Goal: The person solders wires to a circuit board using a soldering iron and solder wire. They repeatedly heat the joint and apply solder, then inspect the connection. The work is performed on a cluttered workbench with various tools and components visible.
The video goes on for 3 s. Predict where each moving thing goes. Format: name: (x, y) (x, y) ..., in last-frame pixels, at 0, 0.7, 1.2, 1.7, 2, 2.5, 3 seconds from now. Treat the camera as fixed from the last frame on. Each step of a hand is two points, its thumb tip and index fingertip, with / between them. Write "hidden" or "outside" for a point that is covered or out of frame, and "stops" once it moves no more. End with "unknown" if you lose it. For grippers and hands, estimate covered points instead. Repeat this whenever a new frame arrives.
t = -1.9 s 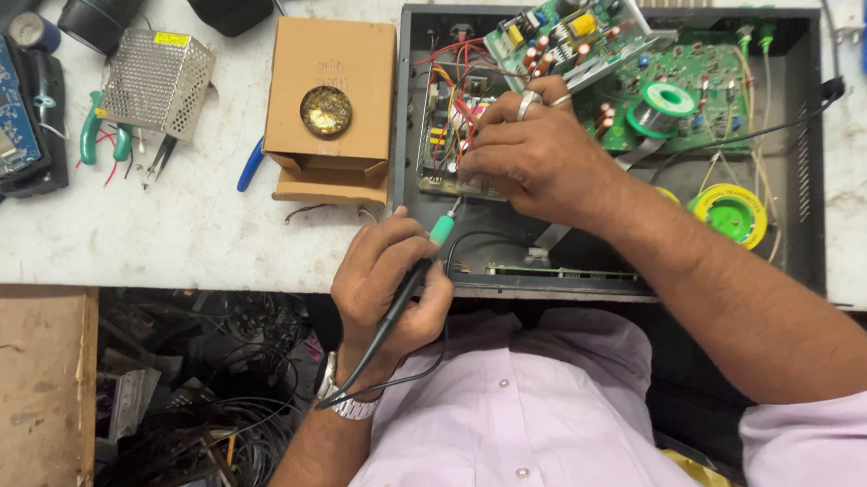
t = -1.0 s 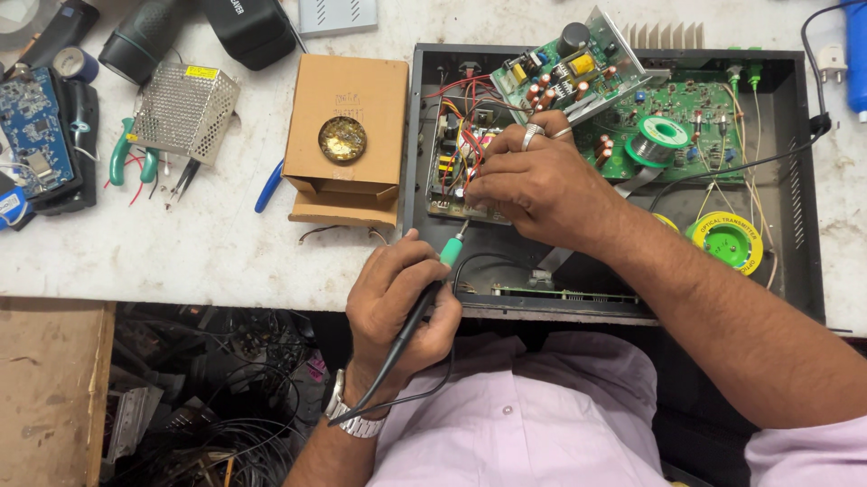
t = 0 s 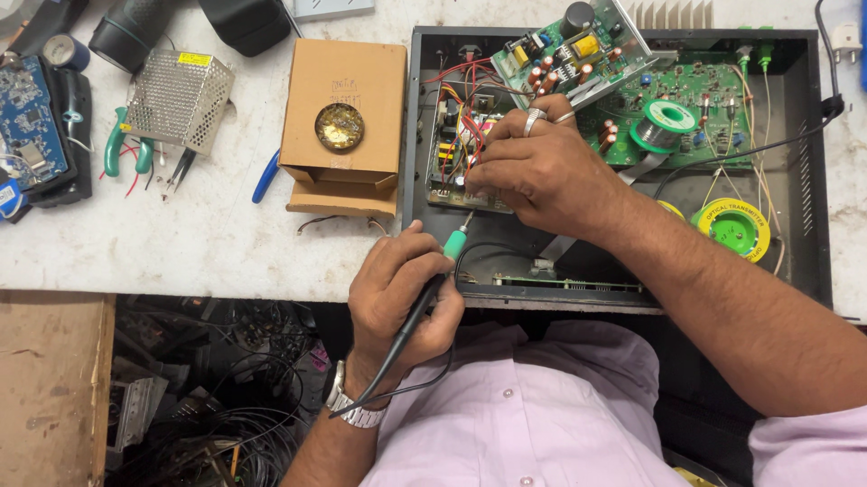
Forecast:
green and black soldering iron: (440, 270) (436, 274) (292, 172) (293, 157) (302, 184) (466, 256) (469, 243)
right hand: (488, 190)/(475, 188) (489, 191)/(473, 187) (494, 192)/(474, 187) (494, 192)/(476, 188) (486, 199)/(469, 178) (705, 8)/(705, 15) (525, 112)/(536, 82)

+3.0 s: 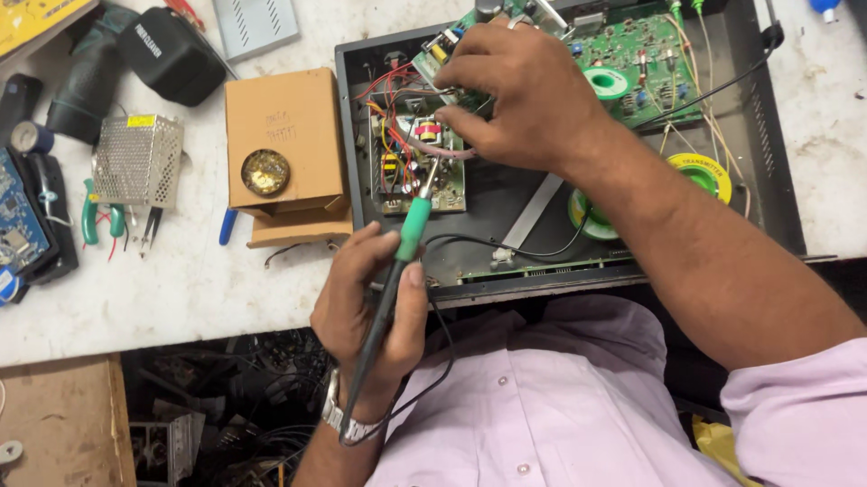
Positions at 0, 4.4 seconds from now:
green and black soldering iron: (402, 257) (373, 210)
left hand: (409, 266)/(385, 239) (370, 215)/(364, 178)

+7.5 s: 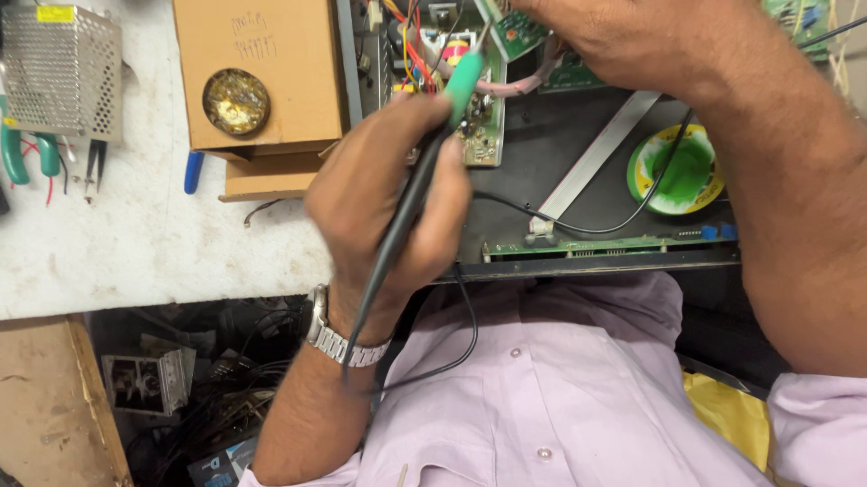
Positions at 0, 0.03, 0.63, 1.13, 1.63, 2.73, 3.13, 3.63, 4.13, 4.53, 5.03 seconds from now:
green and black soldering iron: (439, 133) (432, 143) (462, 21) (378, 75) (362, 189) (204, 178) (239, 183) (288, 177) (255, 190) (293, 165) (212, 143)
round tin of flux: (236, 103) (236, 103) (236, 103) (236, 103) (236, 103) (330, 161) (352, 159) (272, 110) stops
thin orange wire: hidden hidden outside (468, 38) (444, 164) (420, 109) (418, 112) (418, 111) (415, 124) stops
left hand: (444, 147)/(435, 101) (436, 155)/(428, 109) (517, 65)/(499, 33) (461, 84)/(445, 93) (439, 193)/(418, 210) (358, 194)/(273, 182) (372, 193)/(305, 184) (416, 175)/(367, 190) (376, 158)/(328, 195) (398, 146)/(363, 175) (322, 127)/(233, 117)
right hand: (541, 4)/outside (541, 4)/outside outside outside (469, 148)/(453, 138) (443, 103)/(461, 88) (445, 102)/(468, 94) (448, 98)/(459, 87) (443, 119)/(454, 107) (439, 120)/(445, 103) (448, 113)/(455, 101)

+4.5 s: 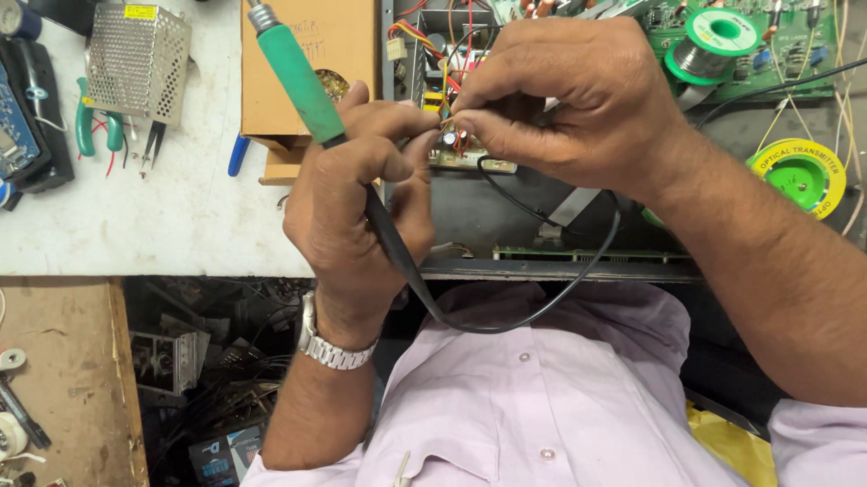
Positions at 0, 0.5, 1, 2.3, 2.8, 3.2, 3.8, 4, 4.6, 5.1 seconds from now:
green and black soldering iron: (336, 143) (266, 125) (307, 155) (454, 152) (496, 222) (459, 199) (467, 200) (466, 198) (469, 198) (298, 223)
round tin of flux: (329, 89) (329, 89) (400, 133) (322, 109) stops
green spool of solder wire: (710, 46) (710, 46) (710, 46) (710, 46) (743, 22) (755, 110) (779, 137) (776, 138) (780, 138) (731, 18)
left hand: (426, 136)/(394, 155) (359, 121)/(287, 104) (421, 171)/(363, 165) (448, 221)/(385, 95) (498, 240)/(485, 188) (459, 196)/(465, 156) (471, 213)/(473, 169) (466, 207)/(471, 168) (469, 204)/(474, 161) (293, 230)/(285, 191)
right hand: (463, 119)/(469, 104) (472, 114)/(478, 103) (482, 100)/(482, 92) (491, 110)/(491, 70) (701, 60)/outside (673, 104)/(719, 79) (694, 126)/(739, 124) (691, 127)/(736, 125) (696, 123)/(733, 122) (680, 54)/outside

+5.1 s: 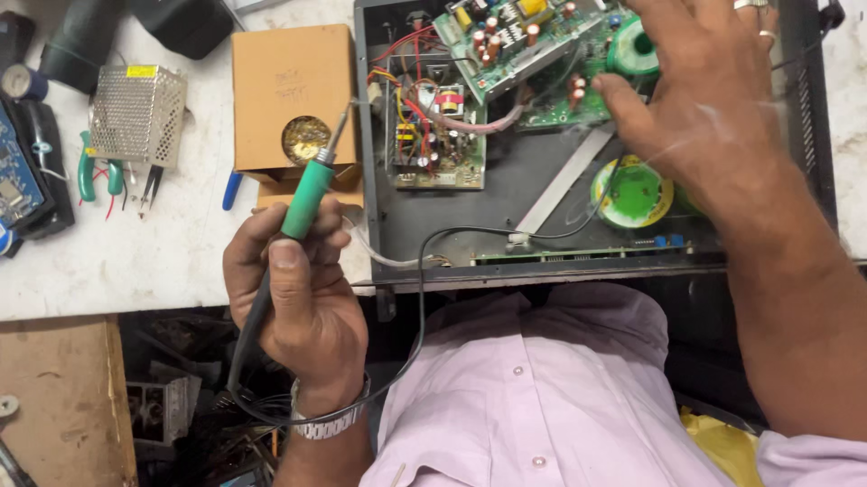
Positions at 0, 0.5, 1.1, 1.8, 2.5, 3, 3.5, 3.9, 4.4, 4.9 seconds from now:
green and black soldering iron: (290, 238) (253, 285) (357, 274) (385, 278) (399, 269) (403, 260) (407, 259) (410, 253) stops
green spool of solder wire: (635, 49) (614, 56) (614, 56) (614, 56) hidden hidden hidden hidden hidden hidden
thin orange wire: hidden (415, 144) (430, 136) (439, 143) (435, 152) (439, 156) (437, 160) stops
left hand: (286, 244)/(277, 211) (255, 295)/(248, 262) (368, 281)/(339, 236) (392, 282)/(371, 245) (407, 266)/(393, 249) (414, 255)/(400, 244) (417, 251)/(403, 240) (423, 248)/(409, 234) (421, 262)/(422, 237) (419, 265)/(421, 239)
right hand: (603, 79)/(611, 3) (445, 144)/(424, 130) (455, 146)/(446, 133) (458, 146)/(453, 126) (437, 152)/(443, 139) (449, 155)/(461, 147) (443, 152)/(454, 147) (443, 152)/(453, 151) (448, 154)/(462, 153) (455, 160)/(472, 156)

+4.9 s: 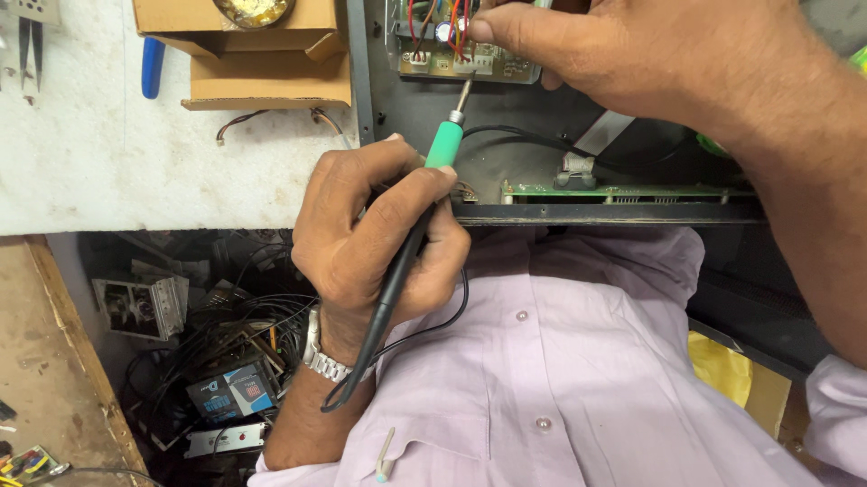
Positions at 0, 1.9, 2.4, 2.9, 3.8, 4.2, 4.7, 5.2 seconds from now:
green and black soldering iron: (431, 192) (445, 189) (446, 188) (446, 189) (430, 198) (446, 193) stops
thin orange wire: (473, 37) hidden (494, 34) (492, 32) stops
left hand: (436, 204)/(444, 171) (459, 195)/(465, 161) (458, 195)/(467, 160) (458, 200)/(467, 163) (438, 216)/(447, 175) (456, 209)/(463, 166) (458, 199)/(471, 160) (462, 202)/(475, 163)

